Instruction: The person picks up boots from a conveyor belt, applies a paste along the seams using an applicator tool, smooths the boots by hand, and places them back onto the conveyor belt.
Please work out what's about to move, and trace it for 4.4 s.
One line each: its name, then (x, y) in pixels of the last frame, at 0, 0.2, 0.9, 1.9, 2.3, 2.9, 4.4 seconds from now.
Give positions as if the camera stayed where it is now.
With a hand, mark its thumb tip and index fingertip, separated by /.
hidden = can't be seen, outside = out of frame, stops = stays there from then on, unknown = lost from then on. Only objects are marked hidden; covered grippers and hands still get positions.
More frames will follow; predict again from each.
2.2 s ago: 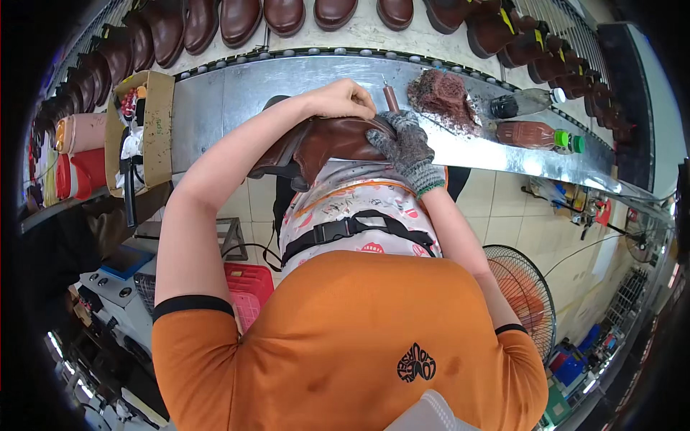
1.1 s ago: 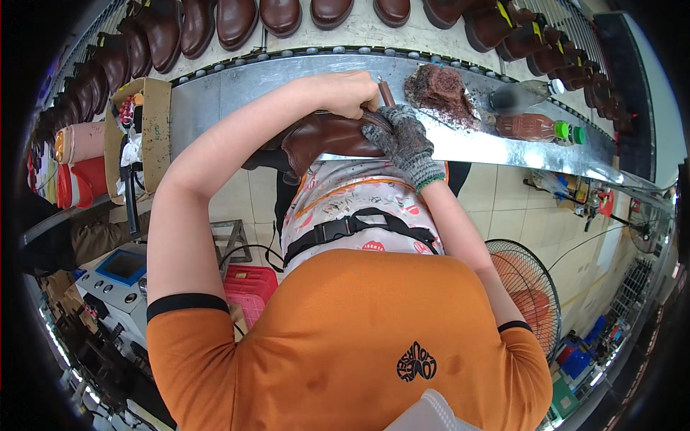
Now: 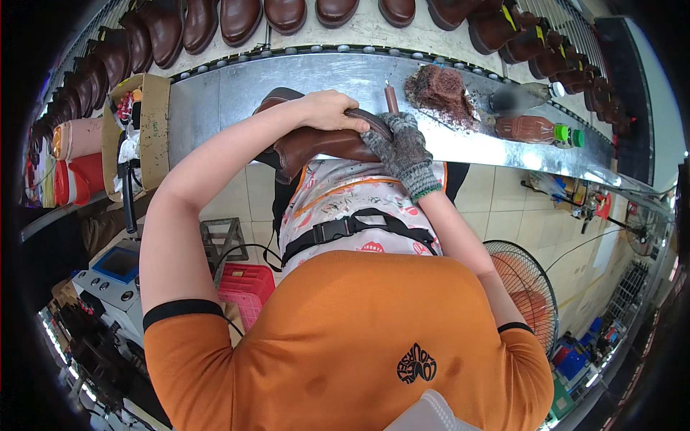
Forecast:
syringe applicator with brown paste: (391, 101) (402, 104) (453, 131) (418, 143) (404, 147) (402, 147) (456, 134)
right hand: (365, 136)/(378, 121) (371, 140)/(386, 123) (437, 152)/(455, 130) (438, 189)/(428, 148) (426, 184)/(408, 158) (416, 185)/(410, 158) (431, 167)/(438, 146)

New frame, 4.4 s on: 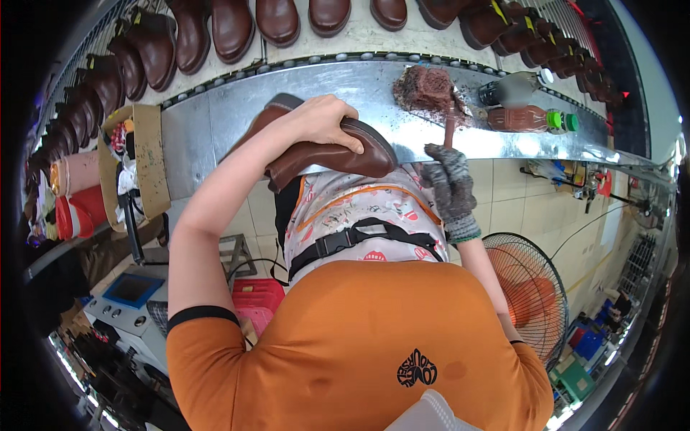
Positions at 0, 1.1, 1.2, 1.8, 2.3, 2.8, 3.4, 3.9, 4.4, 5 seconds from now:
brown leather ankle boot: (318, 151) (359, 131) (358, 129) (337, 131) (338, 142) (357, 137) (386, 119) (381, 134) (360, 48) outside
syringe applicator with brown paste: (448, 134) (444, 105) (442, 104) (443, 96) (452, 107) (459, 99) (469, 87) (470, 80) (442, 119) (423, 138)
left hand: (359, 151)/(348, 125) (372, 142)/(357, 106) (367, 138)/(358, 104) (419, 203)/(430, 172) (409, 178)/(394, 136) (436, 220)/(464, 176) (350, 155)/(347, 123) (317, 146)/(321, 115) (314, 45)/(314, 44) outside
right hand: (427, 169)/(431, 148) (382, 154)/(416, 121) (381, 151)/(414, 119) (394, 141)/(401, 119) (395, 153)/(425, 122) (431, 130)/(428, 112) (429, 125)/(445, 99) (462, 124)/(464, 97) (426, 125)/(439, 115) (409, 142)/(421, 135)

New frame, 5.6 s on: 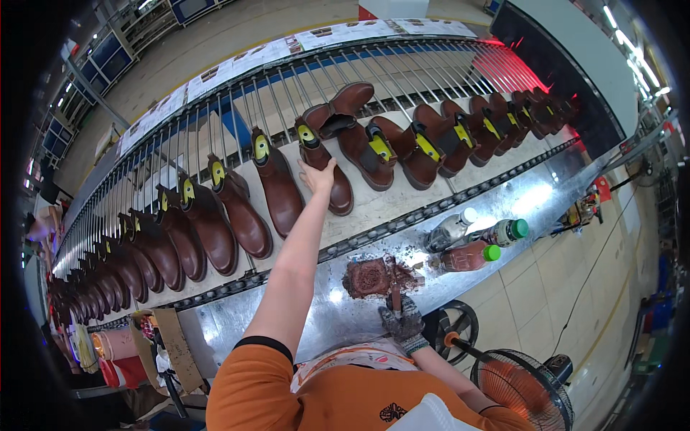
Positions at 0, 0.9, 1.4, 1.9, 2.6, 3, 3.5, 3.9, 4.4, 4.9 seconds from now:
brown leather ankle boot: (327, 176) (324, 184) (294, 316) (291, 321) (288, 328) (279, 340) (283, 363) (285, 369) (284, 368) (276, 361)
syringe applicator with brown paste: (396, 301) (397, 296) (398, 283) (388, 303) (376, 304) (365, 308) (373, 319) (345, 348) (338, 350) (322, 355)
left hand: (333, 160)/(294, 159) (323, 175)/(311, 165) (297, 316)/(282, 307) (240, 290)/(249, 289) (258, 282)/(289, 297) (238, 339)/(272, 350) (240, 360)/(271, 358) (252, 372)/(279, 366) (251, 375)/(278, 367) (231, 354)/(266, 357)
right hand: (381, 310)/(391, 300) (384, 306)/(392, 295) (410, 291)/(396, 288) (380, 324)/(396, 297) (373, 323)/(375, 298) (362, 324)/(366, 300) (383, 344)/(382, 322) (380, 379)/(354, 362) (373, 376)/(347, 363) (354, 388)/(334, 363)

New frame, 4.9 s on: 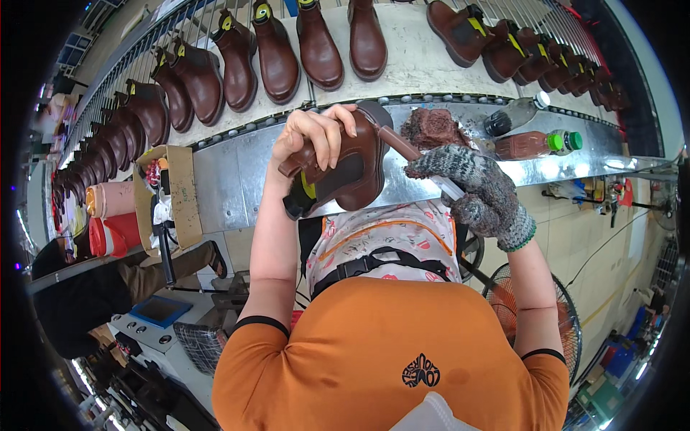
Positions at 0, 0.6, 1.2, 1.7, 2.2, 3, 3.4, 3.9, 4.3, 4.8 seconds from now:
brown leather ankle boot: (343, 164) (303, 144) (303, 140) (317, 138) (322, 136) (343, 160) (345, 163) (348, 161) (350, 158) (347, 149)
syringe applicator with brown paste: (414, 156) (362, 153) (382, 178) (397, 180) (412, 176) (397, 165) (392, 181) (405, 194) (416, 209) (421, 211)
left hand: (291, 137)/(321, 167) (227, 110)/(261, 132) (221, 110)/(251, 118) (236, 100)/(269, 96) (266, 103)/(262, 99) (324, 187)/(302, 169) (334, 202)/(321, 184) (347, 196)/(329, 177) (345, 181)/(332, 171) (331, 166)/(333, 159)
right hand: (440, 211)/(423, 172) (389, 177)/(369, 162) (399, 192)/(384, 180) (438, 163)/(401, 172) (462, 161)/(417, 167) (400, 183)/(398, 162) (400, 193)/(391, 178) (415, 207)/(409, 193) (428, 245)/(422, 214) (445, 247)/(433, 215)

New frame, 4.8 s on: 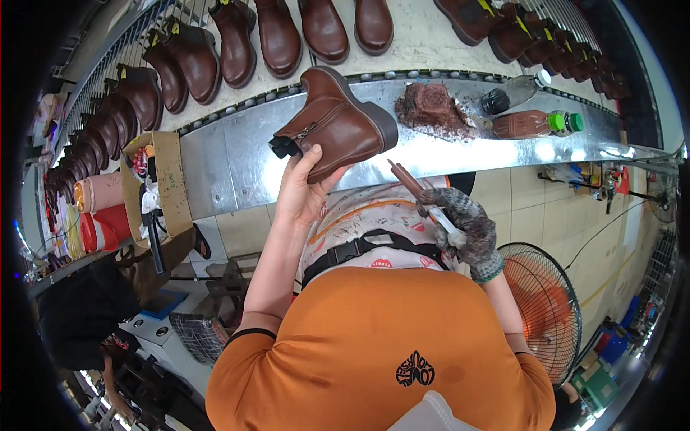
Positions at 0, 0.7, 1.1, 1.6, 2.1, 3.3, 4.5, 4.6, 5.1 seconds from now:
brown leather ankle boot: (336, 127) (413, 8) (433, 14) stops
brown leather ankle boot: (373, 26) (373, 26) (373, 26) (389, 16) (337, 133) (320, 158) (328, 159) (327, 158) (289, 135)
syringe applicator with brown paste: (416, 192) (433, 149) (432, 160) (431, 158) (438, 146) (452, 140) (413, 149) (413, 147) (364, 134)
left hand: (319, 146)/(322, 138) (421, 5)/(401, 3) outside (381, 31)/(351, 21) (341, 148)/(318, 124) (256, 127)/(305, 161) (271, 139)/(314, 169) (270, 136)/(311, 168) (209, 90)/(256, 127)
right hand: (442, 230)/(429, 196) (422, 161)/(425, 149) (420, 170)/(427, 152) (417, 170)/(424, 150) (424, 164)/(429, 145) (457, 165)/(459, 148) (470, 234)/(433, 163) (480, 230)/(431, 163) (401, 167)/(375, 148)

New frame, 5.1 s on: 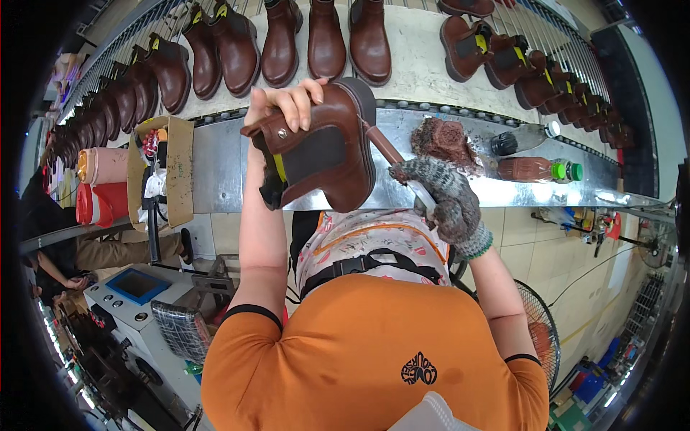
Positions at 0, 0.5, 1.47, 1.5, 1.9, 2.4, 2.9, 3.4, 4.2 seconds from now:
brown leather ankle boot: (323, 149) (306, 134) (318, 130) (317, 130) (317, 131) (325, 150) (342, 163) (344, 166) (358, 159)
syringe applicator with brown paste: (397, 162) (376, 168) (396, 188) (396, 188) (412, 188) (417, 174) (399, 170) (395, 190) (425, 223)
left hand: (252, 86)/(293, 134) (233, 76)/(261, 99) (240, 74)/(273, 75) (243, 73)/(272, 78) (248, 87)/(253, 95) (284, 141)/(263, 140) (316, 193)/(298, 175) (334, 214)/(322, 189) (350, 188)/(338, 175)
right hand: (428, 198)/(402, 176) (392, 200)/(381, 172) (439, 173)/(399, 180) (442, 173)/(400, 179) (463, 177)/(414, 178) (430, 179)/(417, 170) (400, 195)/(398, 171) (423, 196)/(401, 188) (439, 257)/(430, 233)

